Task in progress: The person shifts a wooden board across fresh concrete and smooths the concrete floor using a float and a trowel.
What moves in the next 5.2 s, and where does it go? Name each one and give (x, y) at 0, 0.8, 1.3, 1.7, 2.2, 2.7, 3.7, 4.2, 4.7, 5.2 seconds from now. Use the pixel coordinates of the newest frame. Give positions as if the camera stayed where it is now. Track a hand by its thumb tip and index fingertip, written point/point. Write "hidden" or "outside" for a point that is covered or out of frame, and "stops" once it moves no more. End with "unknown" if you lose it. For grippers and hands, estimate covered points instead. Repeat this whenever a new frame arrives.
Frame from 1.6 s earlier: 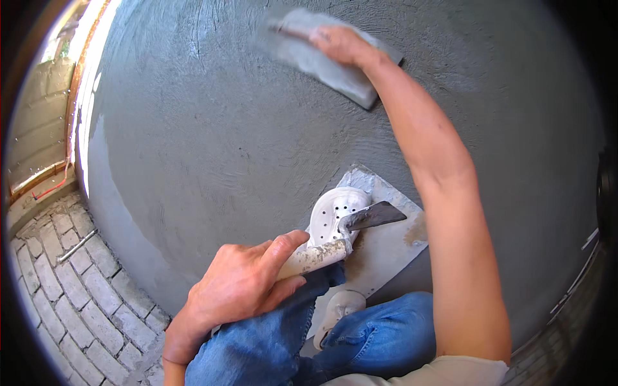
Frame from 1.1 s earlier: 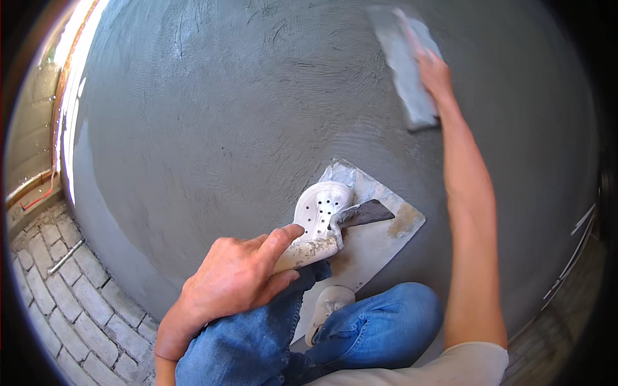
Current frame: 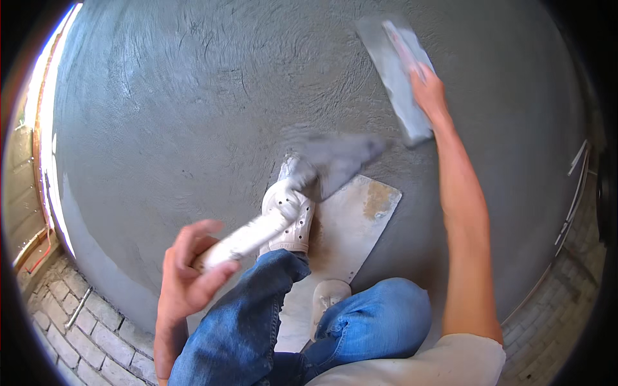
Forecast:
rectangular float with pink handle: (400, 79) (370, 91) (377, 3) (430, 76) (425, 72) (423, 102) (374, 85) (375, 41) (451, 138) (379, 14)
pointed trowel with white handle: (295, 191) (243, 143) (242, 156) (229, 149) (233, 142) (228, 147) (223, 139) (229, 140) (221, 141) (208, 144)
left hand: (234, 265)/(216, 224) (206, 241)/(205, 211) (213, 254)/(202, 223) (206, 245)/(196, 216) (206, 243)/(197, 212) (205, 244)/(196, 212) (197, 237)/(187, 205) (195, 238)/(188, 206) (198, 235)/(185, 206) (206, 238)/(179, 212)
right hand: (410, 68)/(412, 63) (377, 89)/(378, 82) outside (436, 74)/(439, 65) (434, 67)/(442, 51) (431, 100)/(438, 83) (393, 81)/(394, 64) (376, 27)/(380, 10) (461, 141)/(471, 133) (388, 0)/outside

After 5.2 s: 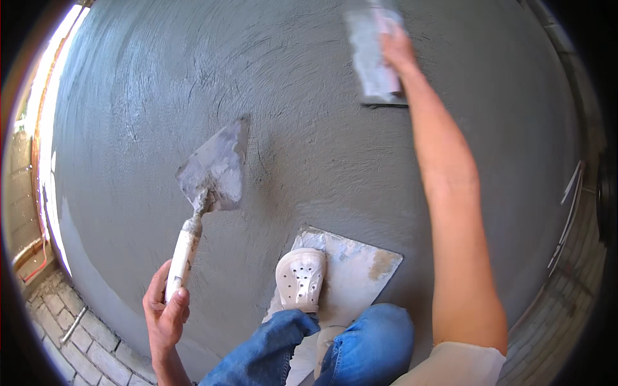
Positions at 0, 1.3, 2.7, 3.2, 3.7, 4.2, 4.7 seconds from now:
rectangular float with pink handle: (379, 50) (330, 185) (426, 280) (479, 188) (491, 230) (443, 264) (473, 170)
pointed trowel with white handle: (199, 207) (175, 196) (359, 229) (330, 227) (303, 218) (309, 226) (299, 222)
left hand: (184, 287)/(176, 262) (170, 272)/(161, 251) (314, 303)/(296, 263) (290, 302)/(270, 263) (264, 292)/(250, 258) (267, 300)/(253, 264) (260, 295)/(245, 261)
right hand: (381, 31)/(385, 20) (345, 192)/(334, 175) (428, 292)/(433, 285) (489, 183)/(485, 187) (503, 228)/(503, 228) (446, 278)/(450, 269) (480, 171)/(477, 169)

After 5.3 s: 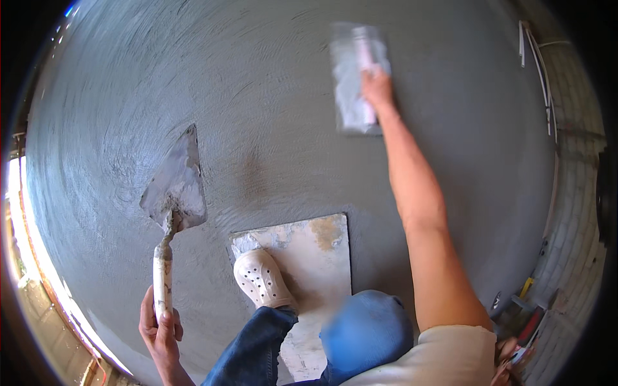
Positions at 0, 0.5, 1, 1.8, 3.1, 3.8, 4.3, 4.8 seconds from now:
rectangular float with pink handle: (361, 79) (409, 115) (369, 182) (357, 175) (450, 116) (415, 87) (399, 115) (461, 185)
pointed trowel with white handle: (170, 228) (169, 238) (173, 241) (171, 240) (173, 211) (168, 211) (175, 215) (202, 209)
left hand: (165, 309)/(156, 285) (165, 312)/(157, 292) (168, 315)/(160, 294) (164, 316)/(154, 293) (159, 304)/(148, 272) (156, 303)/(145, 271) (157, 311)/(146, 279) (178, 314)/(163, 276)
right hand: (365, 69)/(370, 73) (416, 104)/(417, 107) (386, 190)/(385, 177) (365, 189)/(361, 169) (456, 110)/(465, 100) (422, 84)/(426, 75) (408, 118)/(411, 103) (465, 184)/(468, 179)

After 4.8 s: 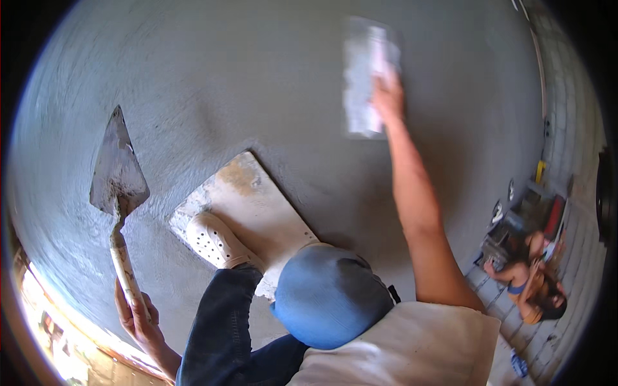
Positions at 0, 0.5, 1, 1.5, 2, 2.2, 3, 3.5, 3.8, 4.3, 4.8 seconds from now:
rectangular float with pink handle: (373, 79) (377, 109) (334, 115) (197, 123) (402, 134) (407, 155) (510, 247) (550, 288) (564, 312) hidden hidden
pointed trowel with white handle: (119, 214) (117, 220) (105, 246) (105, 255) (94, 251) (83, 272) outside outside outside hidden hidden
left hand: (129, 297)/(119, 275) (130, 299)/(121, 281) (130, 311)/(122, 294) (132, 316)/(127, 303) (121, 309)/(115, 295) (120, 345)/(111, 321) outside outside outside unknown
right hand: (374, 75)/(380, 70) (383, 110)/(386, 106) (346, 120)/(344, 108) (202, 123)/(196, 113) (406, 136)/(411, 131) (414, 158)/(418, 146) (519, 246)/(519, 229) (568, 288)/(567, 271) unknown

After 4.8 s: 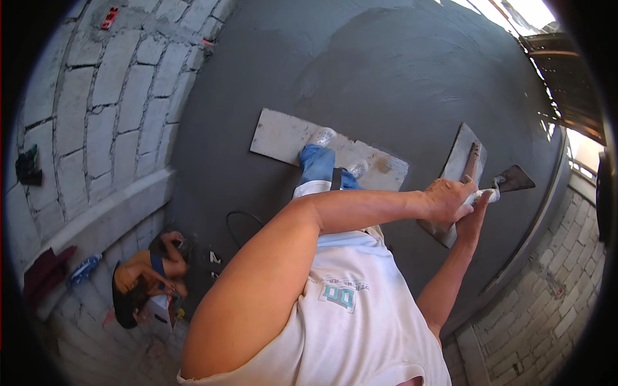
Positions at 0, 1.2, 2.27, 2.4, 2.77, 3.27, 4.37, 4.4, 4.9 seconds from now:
rectangular float with pink handle: (458, 183) (313, 283) (296, 282) (297, 284) (306, 279) (292, 278) (295, 277) stops
pointed trowel with white handle: (498, 187) (336, 294) (315, 289) (315, 290) (321, 279) (308, 279) (309, 278) stops
left hand: (467, 211)/(471, 191) (254, 78)/(244, 79) (213, 124)/(212, 118) (202, 143)/(202, 134) (254, 150)/(254, 135) (313, 136)/(316, 119) (316, 139)/(315, 118) (319, 140)/(317, 120) (314, 139)/(307, 131)
right hand: (490, 192)/(467, 178) (319, 283)/(313, 283) (297, 281)/(293, 280) (297, 284)/(295, 283) (298, 281)/(302, 282) (287, 284)/(289, 284) (287, 283)/(291, 283) stops

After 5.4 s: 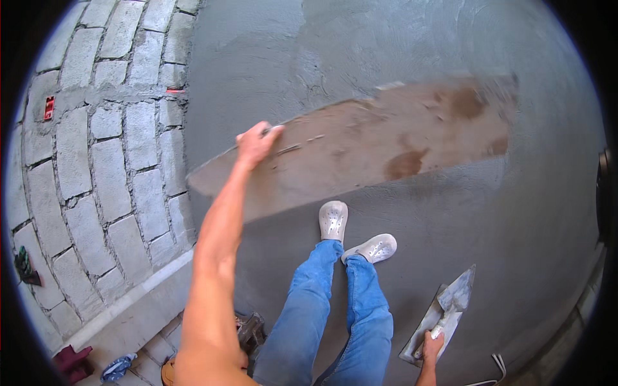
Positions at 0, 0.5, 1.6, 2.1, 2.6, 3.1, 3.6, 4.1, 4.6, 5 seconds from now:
rectangular float with pink handle: (432, 326) (443, 324) (465, 332) (458, 327) (457, 329) outside (110, 100) (268, 363) (204, 323) (210, 326)
pointed trowel with white handle: (449, 311) (457, 307) (480, 313) (470, 308) (476, 300) (493, 381) (102, 19) hidden outside outside
wooden board: (357, 143) (237, 154) (271, 176) stops
left hand: (281, 128)/(268, 138) (186, 190)/(189, 194) (245, 197)/(253, 203) (247, 229)/(233, 229) (166, 298)/(164, 293) (134, 123)/(134, 146) (65, 181)/(82, 150) unknown
right hand: (428, 333)/(432, 332) (436, 331)/(439, 333) (457, 346)/(462, 344) (448, 339)/(456, 336) (438, 342)/(442, 338) outside (62, 106)/(116, 93) (191, 319)/(280, 329) (203, 327)/(215, 337) (203, 330)/(217, 337)

